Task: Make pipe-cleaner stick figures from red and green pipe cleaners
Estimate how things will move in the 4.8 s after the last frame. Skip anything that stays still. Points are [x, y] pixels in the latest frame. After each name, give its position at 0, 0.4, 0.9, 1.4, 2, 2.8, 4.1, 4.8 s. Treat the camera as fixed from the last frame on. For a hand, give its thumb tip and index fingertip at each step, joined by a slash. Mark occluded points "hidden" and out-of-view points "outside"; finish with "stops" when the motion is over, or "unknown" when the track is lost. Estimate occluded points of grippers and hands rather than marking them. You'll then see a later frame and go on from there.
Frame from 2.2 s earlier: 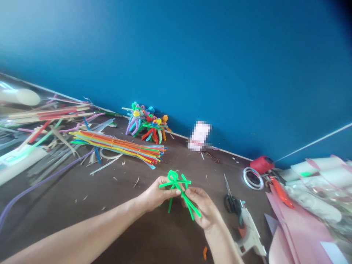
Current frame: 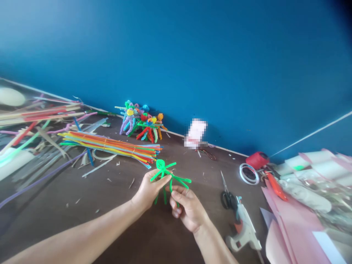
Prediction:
green pipe-cleaner stick figure: [166, 177] [166, 177] [171, 186] [168, 177] [164, 174] [169, 181] stops
left hand: [172, 176]/[171, 174] [173, 177]/[172, 177] [176, 190]/[177, 189] [173, 177]/[173, 177] [171, 174]/[169, 174] [177, 182]/[175, 182] stops
right hand: [172, 191]/[169, 191] [181, 191]/[178, 196] [184, 183]/[185, 193] [177, 190]/[175, 203] [169, 203]/[170, 212] [182, 189]/[178, 187] [181, 189]/[178, 190] [178, 193]/[177, 185]

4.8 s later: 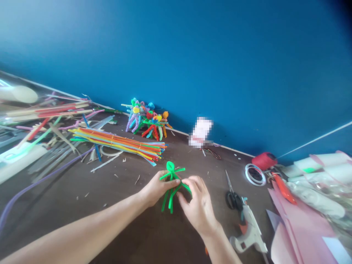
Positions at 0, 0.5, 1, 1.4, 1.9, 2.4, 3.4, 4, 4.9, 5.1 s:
green pipe-cleaner stick figure: [173, 180] [174, 181] [173, 180] [174, 180] [175, 182] [176, 181] [177, 185] [177, 186] [172, 177] [171, 176]
left hand: [181, 180]/[179, 182] [182, 182]/[179, 184] [182, 181]/[178, 184] [182, 182]/[178, 185] [183, 184]/[181, 185] [183, 185]/[183, 185] [184, 190]/[183, 189] [184, 193]/[183, 190] [178, 178]/[177, 180] [178, 177]/[176, 178]
right hand: [183, 191]/[182, 183] [180, 191]/[184, 186] [183, 192]/[182, 185] [183, 191]/[183, 187] [185, 185]/[188, 194] [186, 188]/[187, 194] [185, 188]/[188, 195] [186, 190]/[187, 195] [182, 185]/[175, 189] [179, 186]/[172, 191]

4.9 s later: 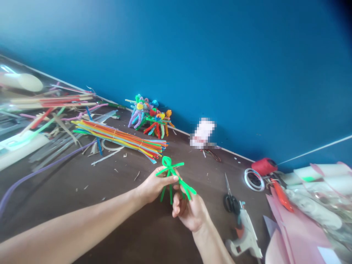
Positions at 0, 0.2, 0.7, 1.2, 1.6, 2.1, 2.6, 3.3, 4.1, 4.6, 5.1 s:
green pipe-cleaner stick figure: [172, 175] [171, 174] [174, 178] [174, 182] [171, 174] [168, 172] [170, 175] [171, 178] [175, 185] [171, 177] [170, 178]
left hand: [179, 177]/[178, 180] [178, 176]/[176, 177] [179, 180]/[178, 181] [181, 186]/[179, 185] [178, 175]/[176, 175] [176, 171]/[173, 172] [180, 176]/[175, 176] [181, 178]/[175, 179] [182, 192]/[180, 189] [180, 179]/[176, 181] [179, 178]/[177, 180]
right hand: [181, 184]/[174, 188] [179, 185]/[171, 189] [183, 191]/[179, 202] [187, 185]/[188, 196] [173, 191]/[171, 204] [176, 199]/[174, 207] [187, 188]/[180, 181] [183, 189]/[182, 183] [186, 189]/[187, 188] [181, 185]/[180, 189] [178, 187]/[175, 192]

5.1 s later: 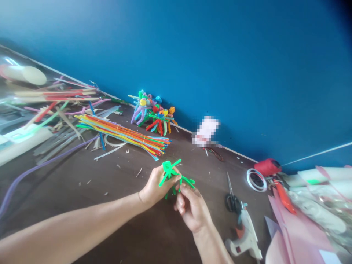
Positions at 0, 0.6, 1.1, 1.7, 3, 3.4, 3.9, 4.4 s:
left hand: [181, 176]/[179, 178] [182, 175]/[177, 175] [182, 183]/[180, 184] [184, 178]/[178, 176] [182, 174]/[176, 174] [183, 177]/[177, 176] [182, 177]/[177, 176] [181, 181]/[179, 180]
right hand: [181, 185]/[177, 190] [186, 186]/[183, 177] [186, 183]/[189, 193] [187, 187]/[186, 180] [187, 187]/[186, 181] [185, 188]/[184, 182] [183, 188]/[184, 183] [185, 184]/[185, 189]

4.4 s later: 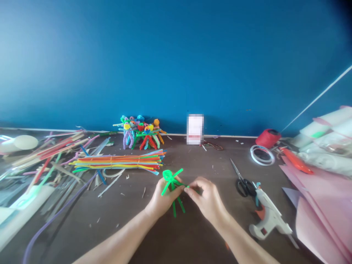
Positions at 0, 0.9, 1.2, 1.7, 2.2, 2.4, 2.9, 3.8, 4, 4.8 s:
right hand: [187, 188]/[189, 192] [191, 188]/[187, 184] [191, 188]/[188, 190] [190, 193]/[188, 187] [189, 191]/[187, 188] [188, 191]/[188, 189] [190, 188]/[195, 197] [191, 188]/[186, 185] [189, 189]/[187, 191] [192, 187]/[189, 190]

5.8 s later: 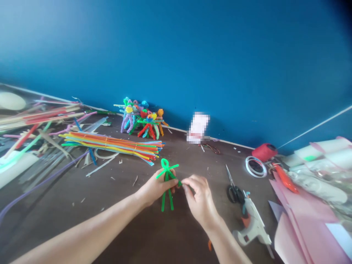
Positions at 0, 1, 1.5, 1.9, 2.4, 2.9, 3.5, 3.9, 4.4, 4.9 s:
green pipe-cleaner stick figure: [168, 177] [168, 177] [167, 177] [167, 178] [166, 178] [167, 178] [167, 178] [167, 179] [170, 185] [169, 178]
left hand: [180, 180]/[176, 178] [179, 179]/[176, 180] [179, 178]/[175, 180] [179, 180]/[175, 180] [178, 177]/[174, 179] [179, 177]/[175, 179] [179, 178]/[175, 181] [180, 180]/[175, 182] [178, 187]/[178, 188] [180, 181]/[177, 181]

